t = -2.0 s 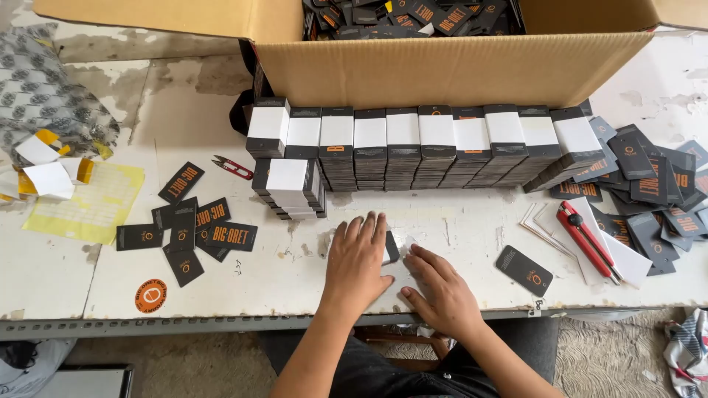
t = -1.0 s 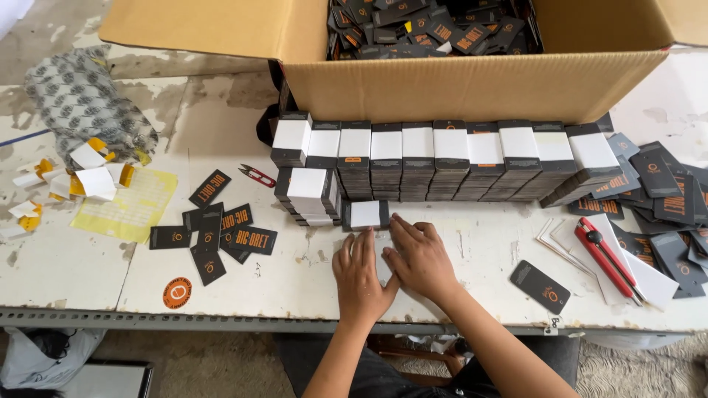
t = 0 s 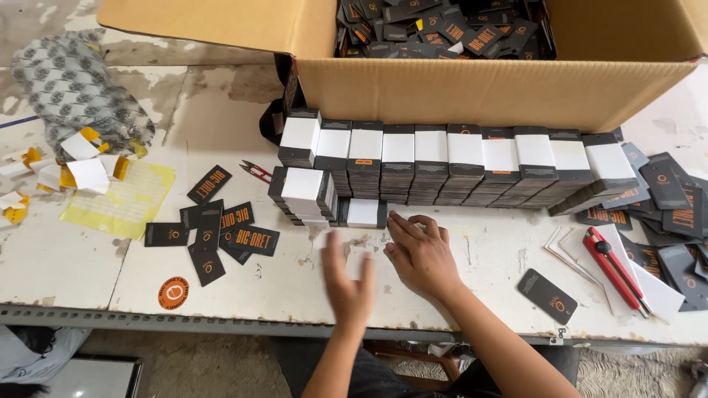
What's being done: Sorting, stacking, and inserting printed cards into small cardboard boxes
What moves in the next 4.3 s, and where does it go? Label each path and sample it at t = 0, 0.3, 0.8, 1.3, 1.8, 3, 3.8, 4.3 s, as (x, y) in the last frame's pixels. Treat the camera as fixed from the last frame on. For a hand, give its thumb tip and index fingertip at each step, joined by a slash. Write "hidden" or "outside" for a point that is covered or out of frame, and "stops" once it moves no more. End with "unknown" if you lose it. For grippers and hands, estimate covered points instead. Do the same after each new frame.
left hand: (367, 255)/(336, 232) (284, 218)/(280, 203) (339, 216)/(293, 190) (319, 214)/(287, 201) (327, 219)/(291, 199) (421, 305)/(398, 290) (448, 291)/(432, 285) (483, 273)/(474, 271)
right hand: (389, 246)/(387, 222) (380, 227)/(391, 210) (382, 223)/(388, 208) (385, 221)/(389, 207) (383, 226)/(388, 210) (451, 336)/(465, 291) (469, 325)/(480, 288) (476, 312)/(478, 275)

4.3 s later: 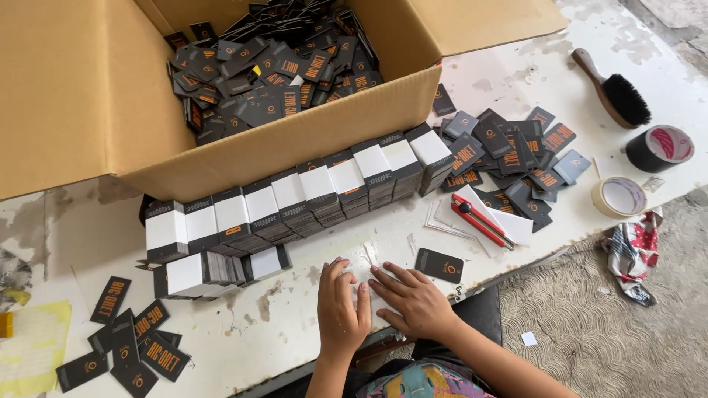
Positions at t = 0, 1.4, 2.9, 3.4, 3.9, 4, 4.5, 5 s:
small squared stack of black cards: hidden (433, 266) (363, 304) (364, 295) (363, 297) (362, 299) (361, 301) (358, 303)
loose handful of black cards: (461, 138) (461, 138) (461, 138) (461, 138) (462, 129) (461, 131) (490, 136) (424, 234)
left hand: (361, 284)/(356, 284) (396, 287)/(386, 260) (376, 316)/(380, 288) (361, 298)/(364, 268) (356, 297)/(364, 272) (365, 298)/(362, 272) (363, 300)/(362, 275) (359, 306)/(360, 273)
right hand: (376, 313)/(368, 281) (437, 268)/(433, 257) (391, 340)/(388, 298) (501, 178)/(505, 168) (450, 189)/(434, 131) (449, 186)/(435, 133) (491, 161)/(493, 107) (431, 259)/(412, 221)

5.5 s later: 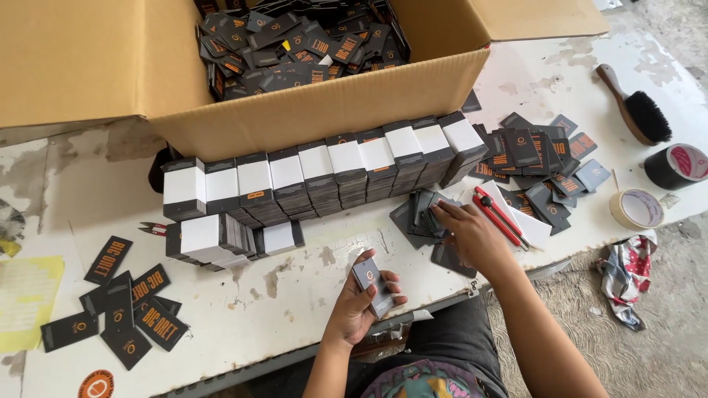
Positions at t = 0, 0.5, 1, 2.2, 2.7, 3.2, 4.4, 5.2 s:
small squared stack of black cards: (373, 286) (367, 287) (365, 287) (383, 303) (384, 306) (373, 289) stops
left hand: (375, 287)/(375, 254) (370, 289)/(377, 259) (370, 292)/(374, 260) (388, 320)/(396, 290) (392, 316)/(399, 295) (371, 291)/(384, 270) (374, 289)/(375, 259) (376, 290)/(366, 262)
right hand: (449, 238)/(434, 208) (444, 232)/(464, 205) (468, 210)/(467, 204) (379, 327)/(393, 307) (386, 335)/(402, 312) (436, 246)/(445, 219) (379, 310)/(383, 295) (419, 238)/(433, 201)

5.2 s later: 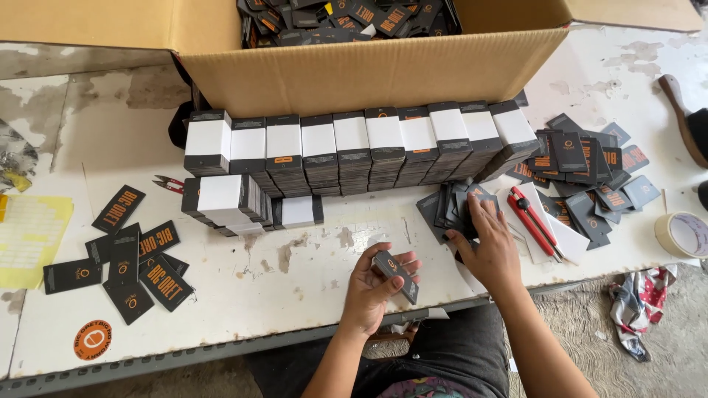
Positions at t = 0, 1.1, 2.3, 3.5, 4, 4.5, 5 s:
small squared stack of black cards: (395, 276) (395, 277) (414, 291) (398, 277) (411, 295) (400, 287) (398, 281)
black card with orange logo: hidden hidden (471, 204) (486, 256) (415, 281) (433, 249) (400, 279)
left hand: (401, 280)/(392, 249) (401, 282)/(389, 247) (406, 285)/(415, 252) (402, 276)/(409, 256) (415, 302)/(412, 282) (409, 297)/(411, 262) (407, 291)/(404, 255)
right hand: (450, 232)/(471, 195) (413, 291)/(408, 278) (423, 316)/(427, 297) (491, 248)/(476, 243) (411, 271)/(409, 259) (453, 254)/(458, 242) (414, 289)/(413, 289)

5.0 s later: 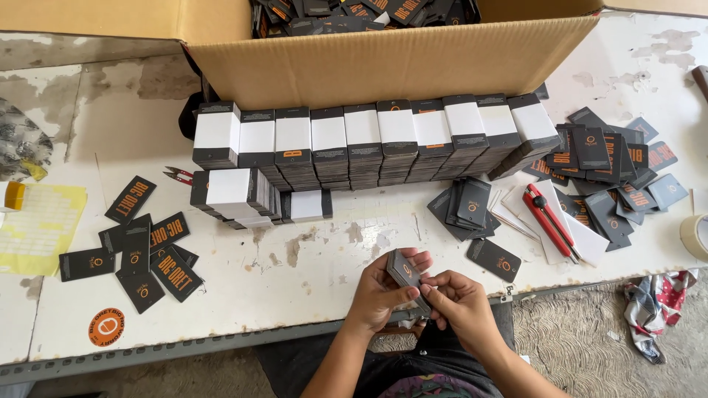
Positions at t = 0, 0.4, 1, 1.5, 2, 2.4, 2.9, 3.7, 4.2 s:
small squared stack of black cards: (408, 280) (404, 273) (406, 276) (423, 289) (414, 282) (416, 286) (420, 293) (410, 285) (402, 285)
left hand: (417, 291)/(415, 254) (408, 278)/(368, 223) (411, 278)/(401, 250) (436, 298)/(427, 256) (421, 288)/(403, 235) (423, 291)/(406, 235) (427, 300)/(432, 264) (423, 291)/(428, 266) (431, 289)/(427, 274)
right hand: (424, 288)/(424, 288) (418, 302)/(418, 275) (463, 239)/(471, 205) (431, 268)/(438, 251) (421, 327)/(415, 273) (425, 337)/(417, 272) (456, 329)/(415, 249) (463, 254)/(459, 253) (455, 257)/(451, 264)

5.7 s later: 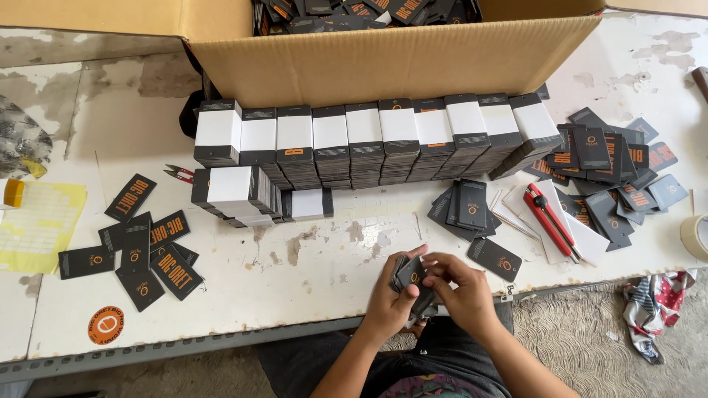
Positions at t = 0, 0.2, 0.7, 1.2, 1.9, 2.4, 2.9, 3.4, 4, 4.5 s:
small squared stack of black cards: (412, 283) (406, 278) (412, 288) (427, 293) (420, 294) (410, 284) (410, 285) (409, 281) (410, 278) (405, 273)
black card with orange logo: hidden hidden hidden hidden hidden hidden hidden (485, 242) (417, 273) hidden
left hand: (414, 291)/(422, 251) (421, 279)/(420, 256) (416, 283)/(422, 248) (431, 288)/(435, 265) (434, 302)/(432, 279) (421, 289)/(426, 266) (424, 295)/(424, 266) (419, 287)/(421, 260) (419, 282)/(417, 253) (416, 281)/(415, 253)
right hand: (427, 280)/(425, 263) (424, 275)/(420, 268) (411, 308)/(433, 291) (414, 328)/(442, 298) (422, 340)/(436, 295) (465, 235)/(463, 218) (454, 253)/(447, 231) (458, 256)/(461, 225) (419, 294)/(418, 270) (416, 299)/(415, 275)

